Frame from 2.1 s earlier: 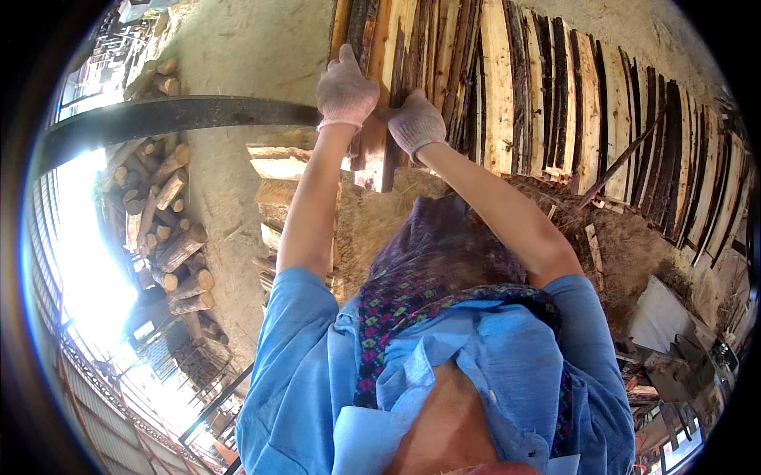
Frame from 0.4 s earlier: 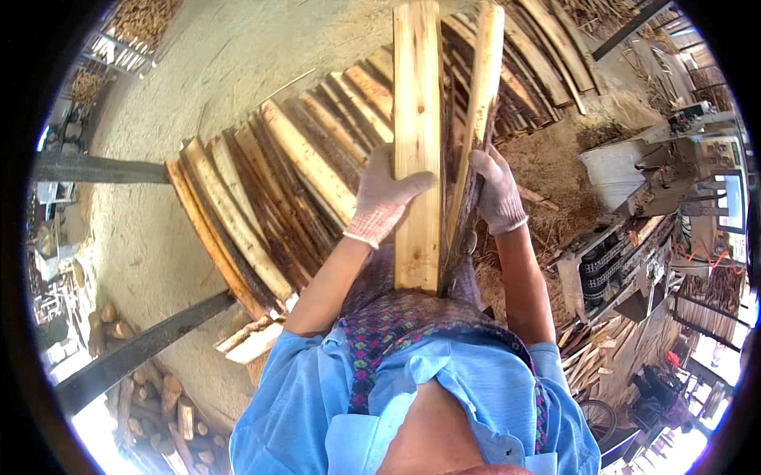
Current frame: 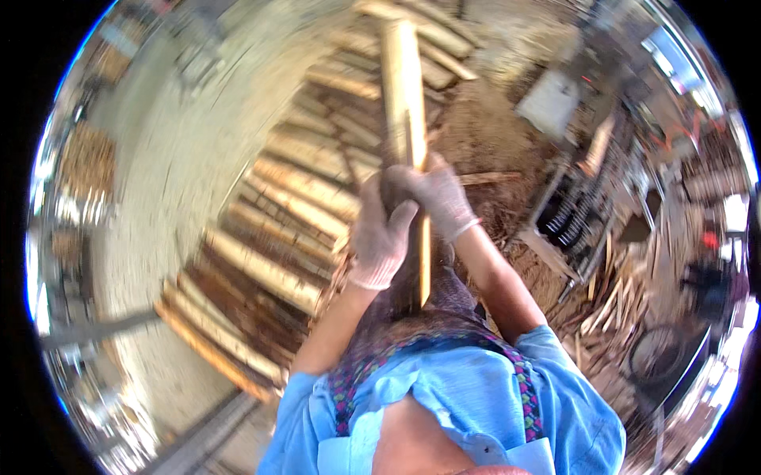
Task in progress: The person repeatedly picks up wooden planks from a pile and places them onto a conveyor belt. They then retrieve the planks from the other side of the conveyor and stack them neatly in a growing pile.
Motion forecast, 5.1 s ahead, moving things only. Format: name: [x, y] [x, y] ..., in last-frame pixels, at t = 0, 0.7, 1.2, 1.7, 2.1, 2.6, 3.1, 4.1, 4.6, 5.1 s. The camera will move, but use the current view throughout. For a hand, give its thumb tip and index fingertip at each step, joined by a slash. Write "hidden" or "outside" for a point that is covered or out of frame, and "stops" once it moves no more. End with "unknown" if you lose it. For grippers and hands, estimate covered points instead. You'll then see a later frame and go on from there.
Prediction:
bundle of golden planks: [405, 137] [612, 177] [598, 129] [599, 133] [597, 141] [599, 139] [608, 152] [611, 141] stops
pair of dark bark-edged planks: [212, 350] [212, 350] [212, 350] [212, 350] [212, 350] [212, 350] [212, 350] [208, 359] [204, 294] [276, 245]
left hand: [408, 199]/[382, 177] [565, 204]/[563, 151] [367, 246]/[357, 236] [380, 249]/[370, 247] [406, 226]/[398, 219] [422, 224]/[416, 222] [355, 266]/[340, 258] [233, 369]/[226, 374] [267, 316]/[230, 309] [293, 294]/[279, 269]
right hand: [391, 169]/[410, 167] [614, 172]/[607, 175] [599, 108]/[599, 125] [597, 115]/[601, 128] [596, 127]/[595, 128] [593, 123]/[603, 119] [600, 121]/[605, 113] [381, 233]/[379, 208] [228, 315]/[233, 285] [298, 231]/[311, 227]

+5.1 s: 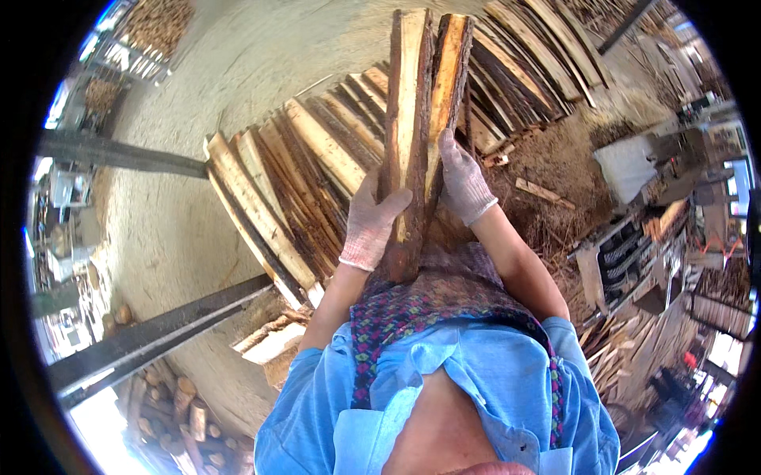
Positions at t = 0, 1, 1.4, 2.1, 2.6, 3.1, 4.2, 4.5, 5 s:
pair of dark bark-edged planks: [422, 137] [638, 179] [661, 284] hidden hidden hidden hidden hidden hidden
thick bundle of pale bark-edged planks: hidden hidden hidden hidden [281, 208] [280, 209] [330, 201] [367, 206] [384, 211]
left hand: [412, 190]/[393, 163] [588, 205]/[586, 179] [586, 235]/[589, 214] [380, 190]/[354, 183] [274, 221]/[225, 230] [281, 233]/[234, 230] [323, 226]/[293, 221] [393, 210]/[339, 207] [400, 211]/[354, 197]
right hand: [434, 140]/[430, 145] [603, 185]/[593, 182] [643, 280]/[639, 282] [661, 266]/[663, 265] [630, 234]/[637, 222] [305, 246]/[314, 210] [350, 220]/[358, 197] [395, 252]/[415, 206] [405, 237]/[404, 211]

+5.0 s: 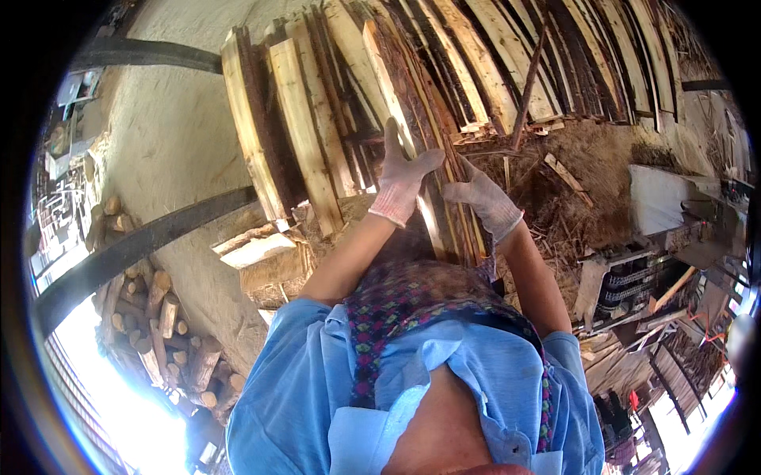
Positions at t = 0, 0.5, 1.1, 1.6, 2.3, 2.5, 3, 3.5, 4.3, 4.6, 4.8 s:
bundle of golden planks: [673, 289] [673, 289] [673, 289] [673, 289] [691, 285] [685, 267] [681, 255] [684, 262] [684, 262] hidden hidden
thick bundle of pale bark-edged planks: [422, 148] [501, 139] [597, 119] [644, 201] [627, 149] [636, 158] [631, 157] [628, 159] [623, 152] [626, 155] [617, 146]
wide knotty tan plank: hidden hidden hidden [694, 296] [694, 296] [694, 296] [694, 296] [688, 289] [694, 327] [709, 306] [703, 290]
left hand: [443, 155]/[392, 123] [476, 120]/[435, 73] [581, 140]/[564, 118] [636, 232]/[643, 201] [634, 191]/[624, 149] [654, 203]/[631, 144] [641, 199]/[626, 147] [644, 205]/[619, 143] [634, 187]/[613, 138] [635, 190]/[616, 141] [624, 182]/[604, 132]
right hand: [444, 189]/[445, 155] [531, 224]/[551, 163] [561, 209]/[616, 195] [617, 270]/[649, 267] [670, 286]/[664, 287] [674, 260]/[665, 261] [665, 256]/[660, 259] [662, 276]/[657, 287] [643, 320]/[637, 315] [662, 286]/[656, 282] [662, 268]/[659, 272]

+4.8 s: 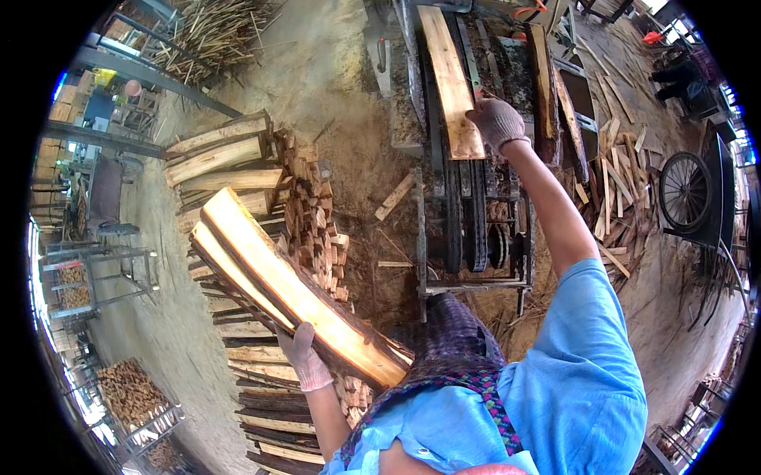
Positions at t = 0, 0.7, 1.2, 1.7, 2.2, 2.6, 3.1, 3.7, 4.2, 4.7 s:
thick bundle of pale bark-edged planks: [291, 291] [284, 303] [275, 267] [357, 207] [505, 158] [447, 93] [451, 101] [460, 95] stops
wide knotty tan plank: [452, 83] [425, 96] [425, 96] [425, 96] [425, 96] hidden hidden hidden hidden hidden
left hand: [307, 323]/[284, 303] [300, 333]/[276, 313] [307, 310]/[278, 281] [396, 271]/[356, 216] [403, 293]/[371, 249] [360, 351]/[341, 331] [352, 355]/[340, 339] [329, 359]/[319, 344] [333, 395]/[324, 393] [316, 456]/[303, 473]
right hand: [468, 113]/[478, 109] [464, 97]/[475, 83] [378, 306]/[379, 226] [387, 297]/[410, 201] [501, 155]/[509, 140] [428, 77]/[455, 73] [452, 83]/[443, 75] [452, 115]/[467, 87] [360, 334]/[352, 315] [324, 406]/[319, 388]

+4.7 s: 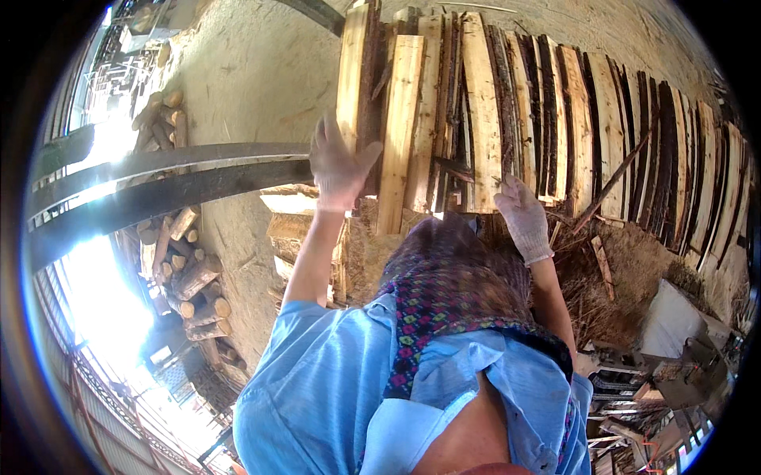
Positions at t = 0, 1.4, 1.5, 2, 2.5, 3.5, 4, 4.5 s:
long pale knotty plank: [353, 81] [552, 156] [550, 158] [602, 197] [652, 273] [654, 372] [657, 379] [661, 388]
broad pale plank: [482, 109] [478, 108] [480, 110] [563, 137] [693, 266] hidden hidden hidden
left hand: [376, 144]/[326, 111] [507, 163]/[479, 106] [500, 161]/[474, 107] [531, 193]/[534, 150] [622, 312]/[635, 283] [556, 279]/[563, 253] [441, 196]/[409, 168] [424, 220]/[402, 188]
right hand: [496, 196]/[506, 180] [541, 188]/[545, 179] [541, 193]/[546, 185] [589, 246]/[578, 220] [624, 312]/[634, 291] [661, 372]/[655, 375] [656, 377]/[664, 375] [461, 214]/[459, 204]

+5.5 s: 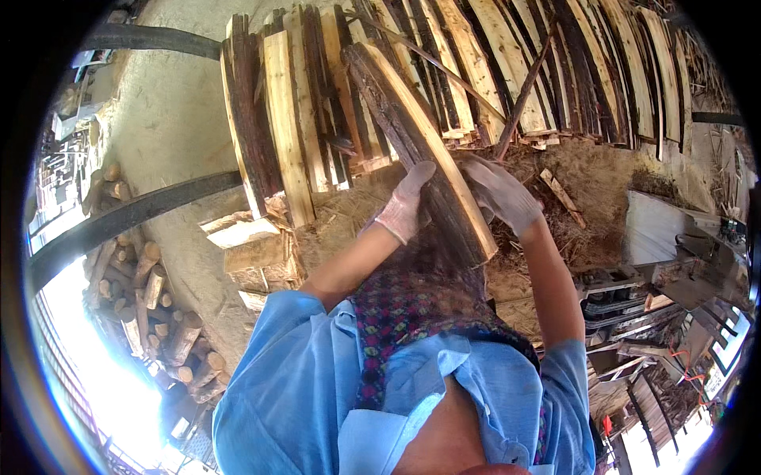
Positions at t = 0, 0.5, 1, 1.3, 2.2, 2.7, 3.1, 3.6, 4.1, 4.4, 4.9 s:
bundle of dark bark-covered slabs: [422, 154] [506, 141] [615, 204] [631, 268] [659, 319] [657, 294] [657, 287] [658, 315] stops
left hand: [432, 160]/[448, 166] [515, 190]/[503, 169] [598, 215]/[596, 192] [619, 286]/[627, 264] [631, 298]/[650, 266] [555, 241]/[550, 208] [562, 228]/[547, 202] [560, 204]/[552, 188] [322, 157]/[293, 141] [294, 188]/[280, 177] [307, 177]/[292, 165]
right hand: [464, 169]/[461, 162] [542, 164]/[534, 147] [627, 246]/[634, 242] [629, 293]/[629, 299] [675, 320]/[664, 317] [671, 287]/[663, 296] [672, 288]/[669, 297] [670, 314]/[675, 322] [514, 222]/[524, 198] [342, 160]/[379, 125] [317, 136]/[350, 131]

